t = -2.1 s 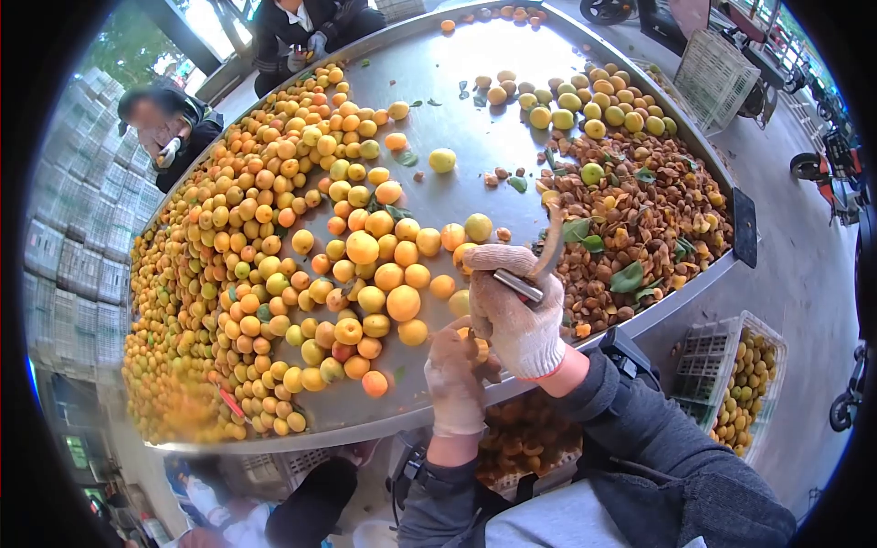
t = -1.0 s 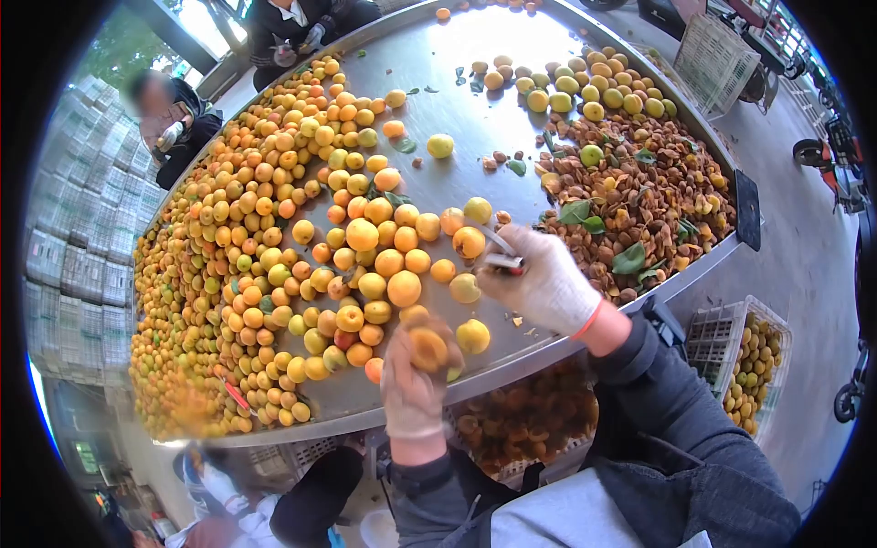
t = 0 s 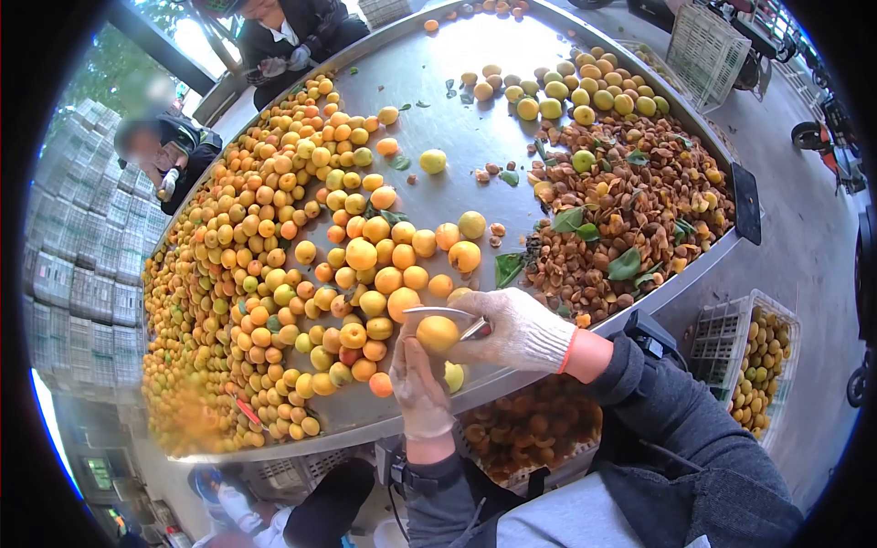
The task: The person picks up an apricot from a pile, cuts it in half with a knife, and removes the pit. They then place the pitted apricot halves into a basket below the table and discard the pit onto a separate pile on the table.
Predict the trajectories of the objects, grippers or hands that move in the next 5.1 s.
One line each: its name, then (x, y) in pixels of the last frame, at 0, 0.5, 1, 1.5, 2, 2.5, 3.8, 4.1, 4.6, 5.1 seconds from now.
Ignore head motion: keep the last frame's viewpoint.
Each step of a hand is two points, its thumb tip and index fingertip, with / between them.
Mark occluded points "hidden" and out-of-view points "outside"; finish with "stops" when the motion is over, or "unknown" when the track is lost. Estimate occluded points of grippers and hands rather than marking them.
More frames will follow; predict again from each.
curved knife with red handle: (473, 323) (451, 346) (443, 354) (461, 348) (457, 353) (472, 311) (508, 305) (500, 252) (509, 242) (459, 295)
yellow apricot: (437, 333) (398, 339) (396, 344) (424, 337) (426, 346) (445, 329) (467, 352) (465, 359) (426, 339) (408, 336)
left hand: (430, 339)/(420, 311) (367, 350)/(396, 318) (368, 354)/(395, 325) (423, 346)/(409, 312) (451, 354)/(411, 324) (460, 340)/(419, 306) (443, 335)/(456, 318) (433, 337)/(456, 330) (414, 335)/(420, 316) (391, 335)/(405, 317)
right hand: (460, 356)/(450, 309) (445, 364)/(438, 348) (437, 372)/(430, 356) (455, 356)/(443, 338) (453, 372)/(453, 372) (457, 339)/(450, 300) (458, 292)/(442, 276) (462, 248)/(453, 233) (466, 256)/(456, 240) (450, 311)/(449, 289)

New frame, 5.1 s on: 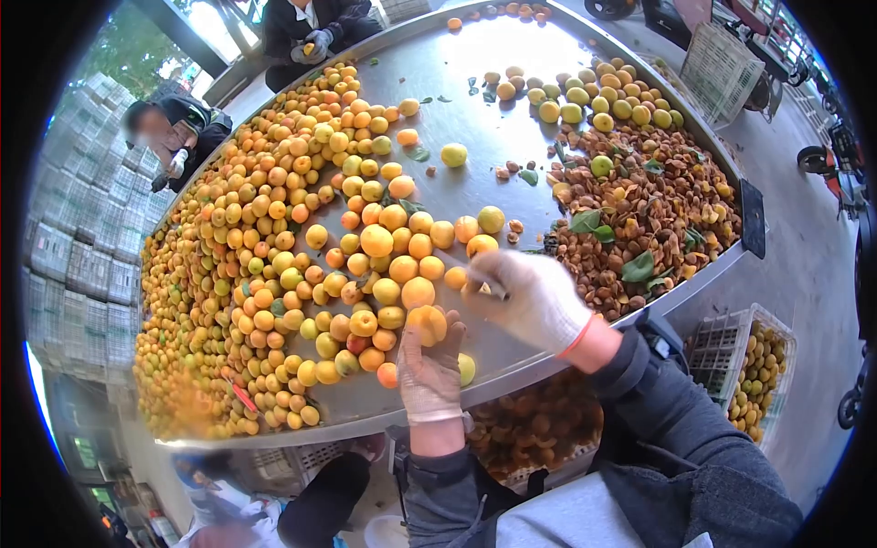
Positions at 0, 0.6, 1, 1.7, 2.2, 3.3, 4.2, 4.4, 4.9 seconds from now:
curved knife with red handle: (485, 284) (506, 283) (503, 287) (572, 251) (535, 274) (614, 209) (512, 304) (487, 324) (469, 340)
yellow apricot: (426, 325) (451, 323) (453, 353) hidden hidden hidden hidden hidden hidden
green apricot: (465, 369) (465, 369) (465, 369) (463, 364) (444, 338) hidden hidden hidden hidden
yellow-green apricot: (475, 291) (475, 291) (475, 291) (475, 291) (475, 291) (481, 293) (453, 305) (433, 309) (428, 327)
left hand: (410, 323)/(423, 306) (437, 326)/(433, 304) (420, 330)/(444, 322) (486, 375)/(468, 354) (444, 346)/(452, 318) (469, 314)/(457, 295) (447, 330)/(432, 283) (424, 331)/(424, 292) (414, 336)/(432, 311)
right hand: (475, 299)/(476, 277) (486, 298)/(486, 290) (518, 298)/(514, 280) (540, 268)/(533, 246) (509, 296)/(499, 277) (592, 199)/(571, 191) (499, 317)/(489, 309) (482, 335)/(474, 329) (464, 350)/(446, 326)

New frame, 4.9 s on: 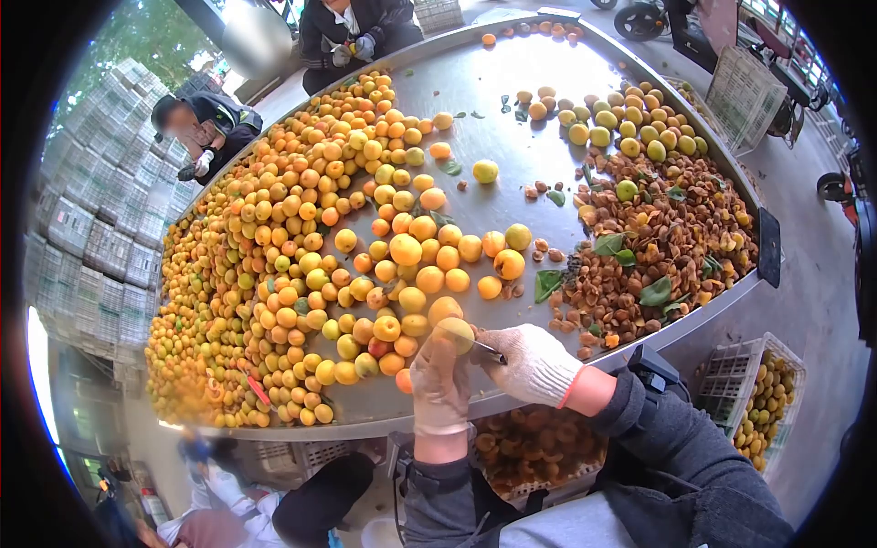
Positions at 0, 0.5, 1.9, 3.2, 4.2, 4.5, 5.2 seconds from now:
curved knife with red handle: (491, 352) (498, 347) (517, 321) (558, 259) (495, 324) (502, 344) (577, 272)
yellow-green apricot: (454, 336) (470, 332) (494, 329) (492, 353) (460, 332) (474, 328) (512, 352)
left hand: (439, 344)/(457, 321) (489, 345)/(458, 308) (498, 340)/(477, 306) (467, 334)/(486, 328) (450, 328)/(448, 309) (462, 329)/(467, 311) (525, 363)/(505, 345)
right hand: (484, 360)/(470, 337) (489, 360)/(477, 341) (493, 343)/(496, 302) (527, 252)/(521, 239) (492, 326)/(488, 311) (503, 344)/(489, 333) (545, 282)/(542, 274)

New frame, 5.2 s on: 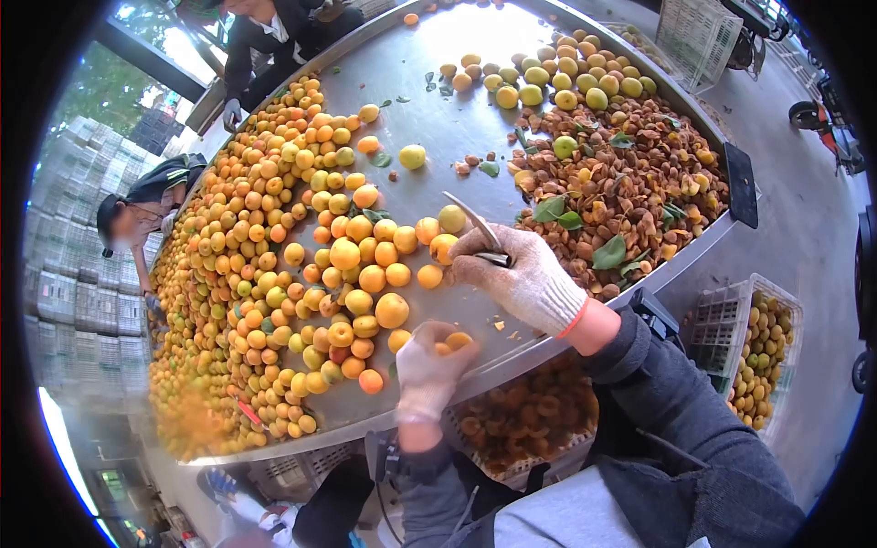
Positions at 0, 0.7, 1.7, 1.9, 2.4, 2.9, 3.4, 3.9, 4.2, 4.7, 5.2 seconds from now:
curved knife with red handle: (495, 253) (468, 288) (429, 347) (428, 349) (430, 352) (433, 346) (427, 352) (432, 351) (432, 344) (470, 294) (464, 346)
yellow-orange apricot: (399, 340) (413, 330) (395, 338) (397, 340) (392, 347) (395, 341) (384, 345) (400, 349) (401, 332) (379, 332) (378, 347)
left hand: (473, 351)/(451, 335) (426, 343)/(406, 316) (399, 351)/(380, 322) (406, 351)/(403, 324) (410, 362)/(390, 325) (403, 350)/(389, 313) (405, 355)/(368, 313) (431, 360)/(394, 319) (424, 338)/(387, 307) (398, 340)/(368, 309) (349, 338)/(375, 311)
right hand: (458, 272)/(457, 262) (451, 303)/(441, 291) (427, 354)/(419, 348) (425, 355)/(413, 343) (426, 360)/(413, 349) (426, 353)/(415, 341) (423, 353)/(413, 348) (427, 378)/(429, 381) (429, 352)/(423, 342) (444, 339)/(424, 320) (446, 357)/(430, 344)

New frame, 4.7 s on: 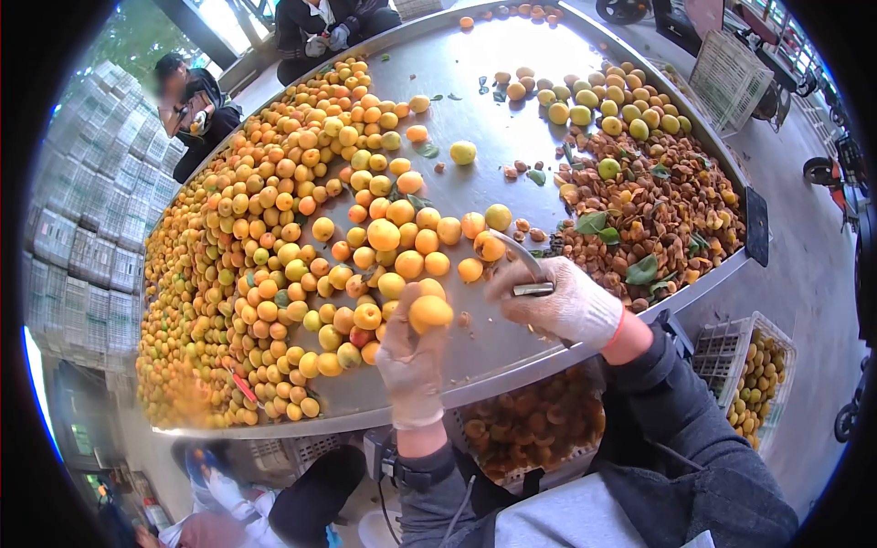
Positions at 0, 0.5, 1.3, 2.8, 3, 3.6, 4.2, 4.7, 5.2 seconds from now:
curved knife with red handle: (536, 284) (523, 335) (533, 305) (507, 260) (527, 239) (526, 266) (492, 324) (479, 351) (480, 346)
yellow-orange apricot: (430, 314) (426, 328) hidden (483, 365) (460, 341) (553, 424) hidden hidden hidden
small orange apricot: hidden hidden (425, 349) (425, 349) (425, 349) (425, 349) (421, 325) (436, 323) (453, 327)
left hand: (449, 324)/(419, 289) (399, 316)/(423, 293) (475, 319)/(495, 324) (499, 338)/(490, 320) (469, 323)/(461, 307) (474, 364)/(468, 356) (436, 348)/(416, 307) (431, 338)/(437, 307) (470, 336)/(442, 315)
right hand: (505, 325)/(485, 304) (505, 343)/(487, 329) (484, 307)/(465, 300) (483, 246)/(484, 239) (488, 244)/(480, 234) (501, 282)/(503, 257) (478, 341)/(465, 335) (467, 363)/(454, 348) (483, 347)/(471, 340)

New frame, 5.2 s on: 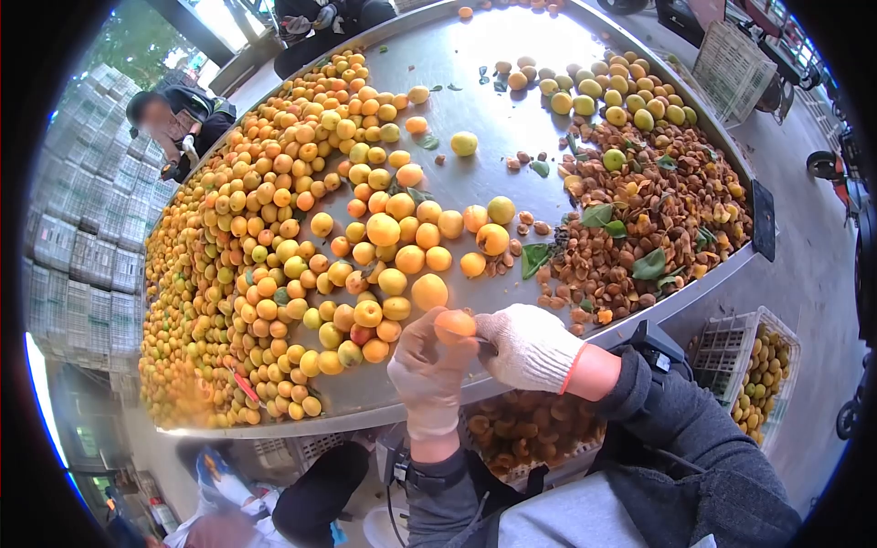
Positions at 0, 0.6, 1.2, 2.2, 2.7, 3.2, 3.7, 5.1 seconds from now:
curved knife with red handle: (484, 345) (484, 344) (476, 354) (543, 274) (580, 245) (529, 240) (548, 241) (613, 220)
small orange apricot: (455, 326) (456, 332) (450, 343) (487, 361) (477, 345) (486, 356) (422, 341) hidden
left hand: (473, 335)/(444, 314) (482, 344)/(443, 311) (478, 357)/(443, 312) (483, 362)/(486, 330) (440, 324)/(490, 319) (456, 321)/(498, 335) (446, 322)/(434, 313) (441, 305)/(414, 271)
right hand: (486, 346)/(475, 339) (478, 353)/(462, 341) (473, 368)/(467, 363) (515, 292)/(494, 280) (529, 243)/(519, 222) (497, 238)/(488, 222) (513, 237)/(501, 224) (587, 222)/(575, 211)

